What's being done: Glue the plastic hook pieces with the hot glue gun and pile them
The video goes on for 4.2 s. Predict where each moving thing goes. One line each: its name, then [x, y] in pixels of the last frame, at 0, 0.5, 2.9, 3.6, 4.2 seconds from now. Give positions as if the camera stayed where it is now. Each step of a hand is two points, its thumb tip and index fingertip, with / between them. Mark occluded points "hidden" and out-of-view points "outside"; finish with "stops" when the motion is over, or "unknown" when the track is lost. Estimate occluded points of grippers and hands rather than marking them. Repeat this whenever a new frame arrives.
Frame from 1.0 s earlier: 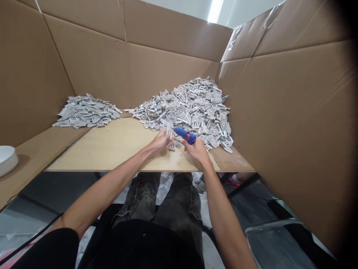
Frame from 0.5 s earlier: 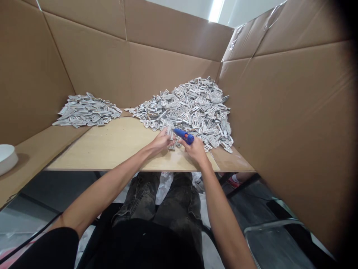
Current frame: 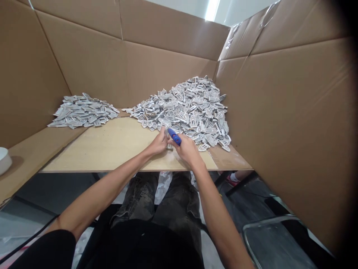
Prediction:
blue hot glue gun: [175, 137] [188, 133] [188, 134] [187, 137] [189, 137]
right hand: [170, 141]/[173, 140] [179, 134]/[184, 139] [182, 136]/[185, 140] [183, 141]/[185, 141] [187, 143]/[187, 142]

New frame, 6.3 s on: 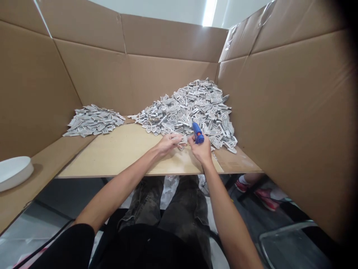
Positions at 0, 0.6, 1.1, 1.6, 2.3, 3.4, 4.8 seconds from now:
blue hot glue gun: [198, 133] [198, 133] [198, 133] [195, 134] [193, 137] [183, 137] [192, 138]
left hand: [186, 138]/[184, 138] [184, 137]/[182, 136] [185, 144]/[186, 136] [185, 139]/[182, 135] [183, 140]/[183, 138] [183, 140]/[175, 136] [179, 137]/[175, 138]
right hand: [191, 137]/[193, 139] [190, 137]/[194, 140] [188, 136]/[192, 138] [185, 138]/[190, 140] [186, 138]/[189, 144] [180, 141]/[182, 141] [183, 141]/[190, 146]

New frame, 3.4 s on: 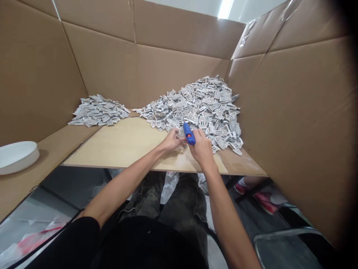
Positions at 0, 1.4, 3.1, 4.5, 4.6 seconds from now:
blue hot glue gun: [189, 134] [199, 136] [202, 134] [196, 138] [197, 138]
grey plastic hook piece: [181, 134] [180, 132] [109, 106] hidden hidden
left hand: [190, 137]/[181, 132] [185, 134]/[181, 135] [120, 109]/[118, 108] unknown
right hand: [187, 138]/[188, 138] [190, 138]/[196, 144] [195, 133]/[199, 140] [190, 137]/[196, 144] [191, 137]/[196, 144]

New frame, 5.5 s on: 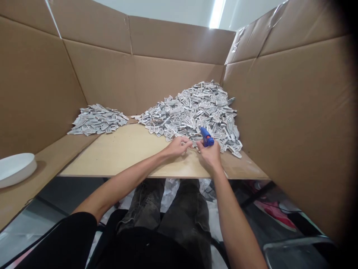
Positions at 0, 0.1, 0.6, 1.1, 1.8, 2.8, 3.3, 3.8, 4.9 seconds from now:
blue hot glue gun: [206, 137] [207, 136] [205, 137] [203, 137] [202, 136] [192, 140] [192, 140] [198, 140] [186, 142]
left hand: [192, 142]/[192, 147] [190, 142]/[193, 142] [188, 147]/[184, 144] [179, 149]/[176, 148] [189, 137]/[183, 139] unknown
right hand: [196, 140]/[202, 142] [194, 139]/[200, 141] [199, 141]/[201, 143] [197, 142]/[199, 144] [190, 140]/[196, 143] [191, 146]/[193, 145] [190, 145]/[192, 146] [190, 142]/[195, 147] [188, 145]/[188, 144]

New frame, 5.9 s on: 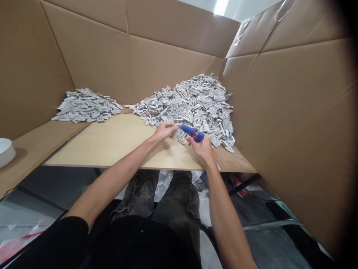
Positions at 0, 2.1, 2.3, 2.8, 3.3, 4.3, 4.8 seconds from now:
blue hot glue gun: [193, 133] [192, 136] [192, 136] [195, 136] [194, 136] [216, 130] [218, 131]
grey plastic hook piece: [175, 130] [83, 102] hidden hidden hidden hidden hidden
left hand: [179, 128]/[176, 131] [96, 103]/[90, 99] [111, 112]/[113, 110] [123, 114]/[123, 112] [131, 112]/[128, 111] [188, 135]/[182, 135] [180, 142]/[179, 137]
right hand: [186, 136]/[189, 142] [186, 138]/[190, 142] [186, 138]/[191, 143] [189, 137]/[192, 142] [188, 137]/[191, 142] [206, 131]/[207, 133] [208, 131]/[208, 134]

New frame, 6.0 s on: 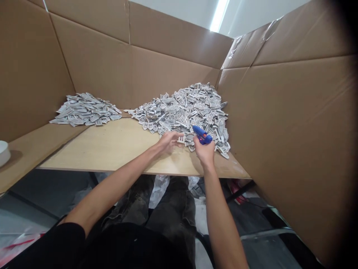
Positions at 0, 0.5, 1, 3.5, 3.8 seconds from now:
blue hot glue gun: [202, 135] [195, 136] [194, 137] [245, 136] [239, 135]
left hand: [183, 135]/[184, 136] [184, 136]/[179, 137] [185, 139]/[182, 138] [100, 125]/[98, 123] [93, 140]/[92, 135]
right hand: [194, 135]/[195, 140] [188, 137]/[188, 141] [187, 138]/[188, 141] [236, 138]/[236, 139] [230, 137]/[229, 138]

